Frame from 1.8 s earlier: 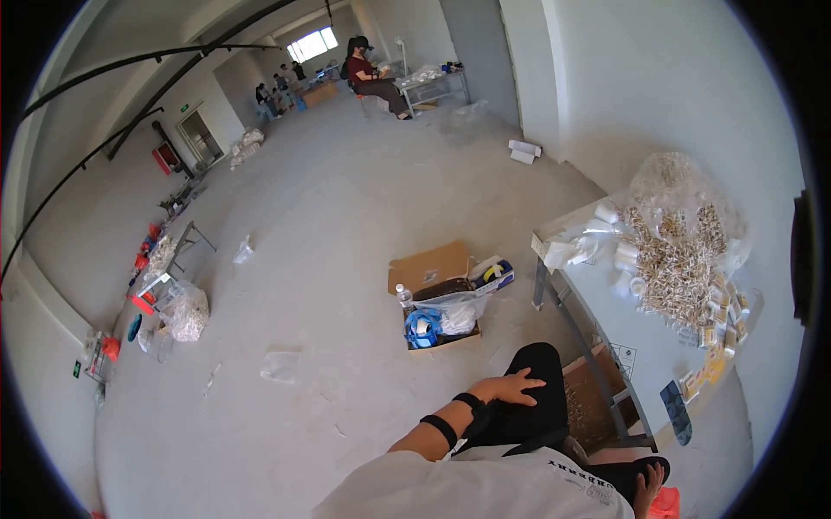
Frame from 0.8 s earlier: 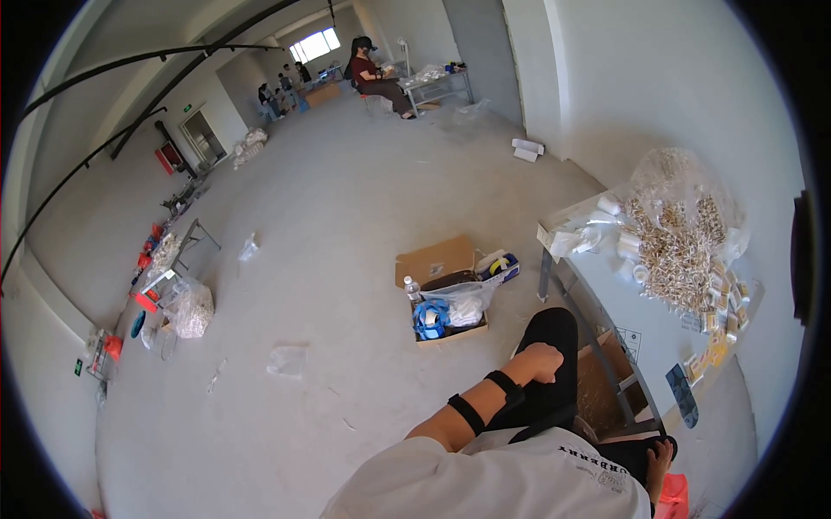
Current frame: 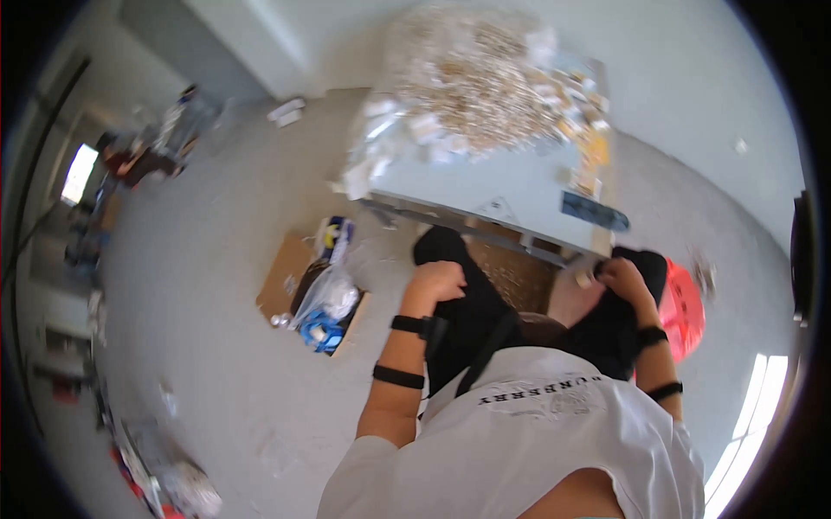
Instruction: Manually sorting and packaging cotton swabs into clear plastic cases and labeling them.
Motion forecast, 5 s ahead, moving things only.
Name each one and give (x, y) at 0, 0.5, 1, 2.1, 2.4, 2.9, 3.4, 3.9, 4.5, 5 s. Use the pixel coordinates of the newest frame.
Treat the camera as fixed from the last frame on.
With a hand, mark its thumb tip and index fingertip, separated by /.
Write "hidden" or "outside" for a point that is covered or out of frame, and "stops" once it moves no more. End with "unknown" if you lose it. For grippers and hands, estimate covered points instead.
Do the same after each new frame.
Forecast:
clear packet of cotton swabs with yellow label: (586, 182) (586, 182) (592, 200) (525, 179) (533, 191) (560, 211) (559, 214) (564, 213) (564, 214) (571, 219)
left hand: (460, 296)/(461, 288) (544, 233)/(538, 228) (587, 209)/(578, 195) (531, 193)/(523, 178) (541, 203)/(535, 186) (560, 215)/(561, 207) (555, 218)/(557, 214) (562, 226)/(562, 213) (563, 220)/(563, 218) (571, 222)/(568, 219)
right hand: (601, 276)/(606, 276) (609, 217)/(617, 214) (582, 219)/(593, 209) (530, 200)/(529, 181) (542, 209)/(539, 190) (559, 222)/(559, 211) (563, 219)/(560, 220) (570, 221)/(564, 218) (569, 221)/(565, 220) (579, 225)/(575, 221)

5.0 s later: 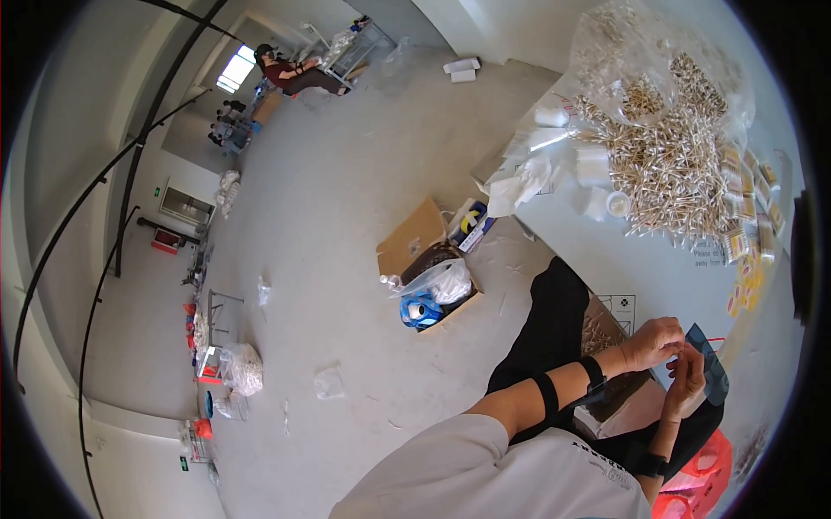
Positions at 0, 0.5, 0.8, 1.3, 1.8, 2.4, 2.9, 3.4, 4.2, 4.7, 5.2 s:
clear packet of cotton swabs with yellow label: (678, 350) (678, 350) (677, 349) (669, 376) (665, 375) (655, 346) (656, 347) (650, 348) (649, 351) (650, 357) (649, 360)
left hand: (676, 351)/(675, 347) (660, 340)/(663, 331) (662, 367)/(661, 350) (662, 379)/(671, 368) (664, 370)/(672, 350) (661, 342)/(657, 324) (658, 344)/(652, 337) (652, 335)/(649, 332) (653, 334)/(648, 333) (656, 348)/(655, 337) (652, 345)/(653, 335)
right hand: (683, 355)/(682, 349) (694, 352)/(690, 355) (698, 347)/(694, 351) (688, 353)/(681, 355) (679, 356)/(674, 355) (659, 366)/(657, 368) (672, 361)/(667, 367) (668, 362)/(661, 375) (674, 363)/(667, 370) (661, 365)/(656, 371) (660, 365)/(657, 373)

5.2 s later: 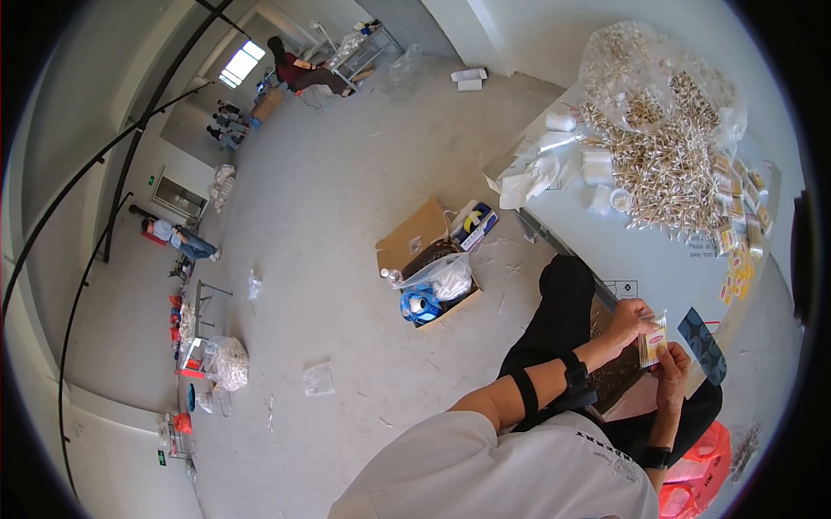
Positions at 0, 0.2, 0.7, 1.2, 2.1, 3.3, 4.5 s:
clear packet of cotton swabs with yellow label: (652, 341) (652, 341) (651, 342) (650, 342) (653, 342) (652, 344) (671, 334)
left hand: (654, 326)/(654, 319) (654, 327)/(653, 320) (653, 327)/(651, 322) (652, 327)/(650, 322) (655, 322)/(651, 322) (648, 315)/(644, 316) (579, 268)/(583, 265)

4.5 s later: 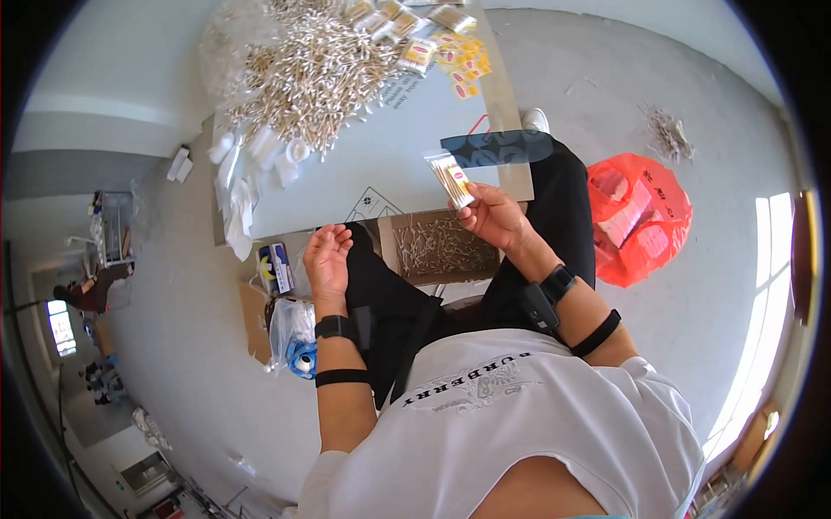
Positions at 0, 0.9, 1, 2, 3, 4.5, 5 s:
clear packet of cotton swabs with yellow label: (452, 179) (443, 198) (443, 200) (439, 205) (427, 214) (434, 205) (436, 202)
left hand: (327, 233)/(329, 226) (397, 224)/(389, 181) (404, 223)/(402, 181) (429, 206)/(430, 185) (447, 217)/(431, 200) (435, 215)/(429, 192) (435, 213)/(429, 192)
right hand: (470, 183)/(456, 188) (459, 191)/(443, 205) (456, 193)/(442, 208) (454, 176)/(427, 184) (442, 221)/(440, 202) (445, 216)/(437, 190) (450, 206)/(439, 188)

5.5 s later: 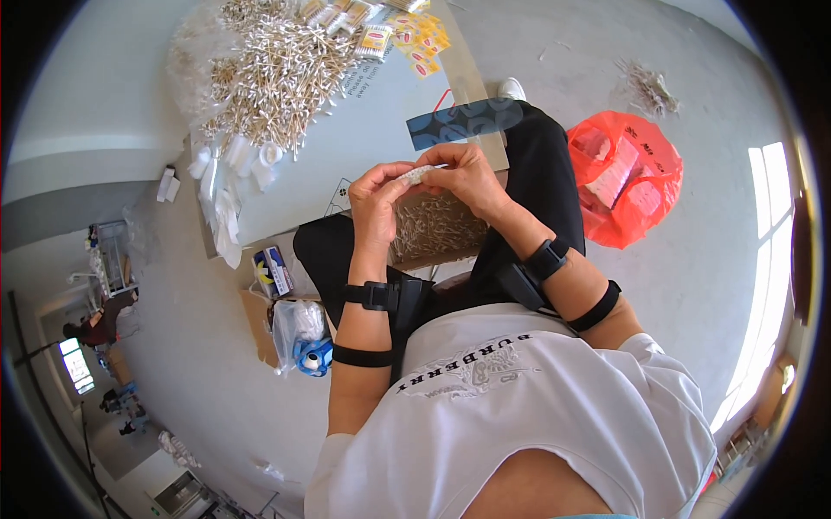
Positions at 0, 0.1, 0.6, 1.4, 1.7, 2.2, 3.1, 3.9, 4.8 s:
clear packet of cotton swabs with yellow label: (414, 176) (419, 174) (425, 177) (418, 179) (414, 180) (420, 175) (415, 179) (417, 160) (428, 156)
left hand: (407, 176)/(413, 169) (412, 174)/(418, 167) (418, 177)/(421, 172) (422, 182)/(419, 173) (415, 177)/(417, 169) (425, 184)/(416, 169) (414, 179)/(409, 169) (424, 164)/(411, 175) (442, 171)/(405, 132)
right hand: (421, 175)/(414, 169) (423, 175)/(420, 171) (426, 179)/(424, 174) (431, 170)/(424, 169) (426, 174)/(422, 172) (428, 179)/(420, 165) (426, 177)/(423, 168) (439, 157)/(441, 162) (441, 151)/(432, 155)

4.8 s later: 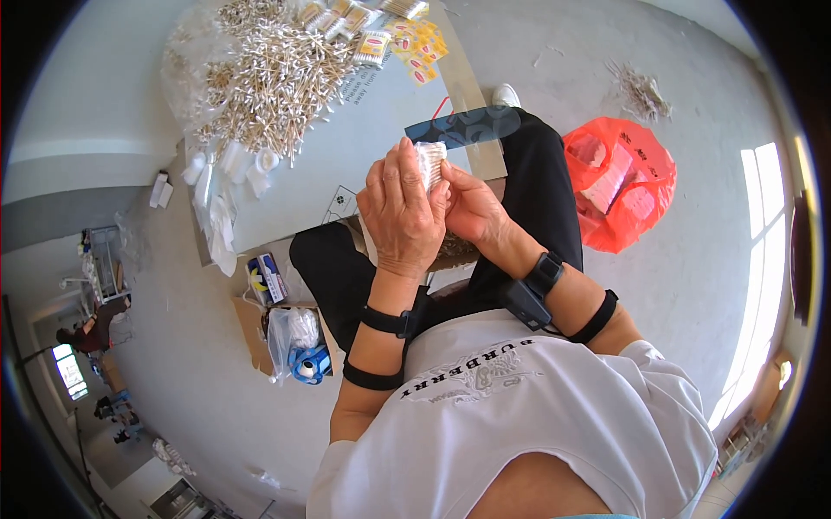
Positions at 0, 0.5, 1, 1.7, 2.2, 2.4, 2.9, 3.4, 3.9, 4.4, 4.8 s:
clear packet of cotton swabs with yellow label: (427, 165) (414, 172) (428, 164) (372, 187) (385, 190) (384, 192) (387, 189) (380, 188) (373, 189) stops
left hand: (442, 180)/(405, 141) (404, 176)/(398, 178) (403, 171)/(399, 175) (365, 181)/(369, 176) (379, 184)/(370, 177) (379, 179)/(367, 174) (365, 185)/(359, 173) (354, 184)/(350, 162) stops
right hand: (439, 160)/(430, 163) (439, 163)/(438, 163) (448, 163)/(440, 151) (410, 203)/(395, 178) (404, 205)/(401, 196) (402, 208)/(401, 200) (402, 209)/(406, 195) (407, 201)/(395, 184) (410, 193)/(392, 187) (407, 197)/(394, 192) (408, 199)/(393, 194)

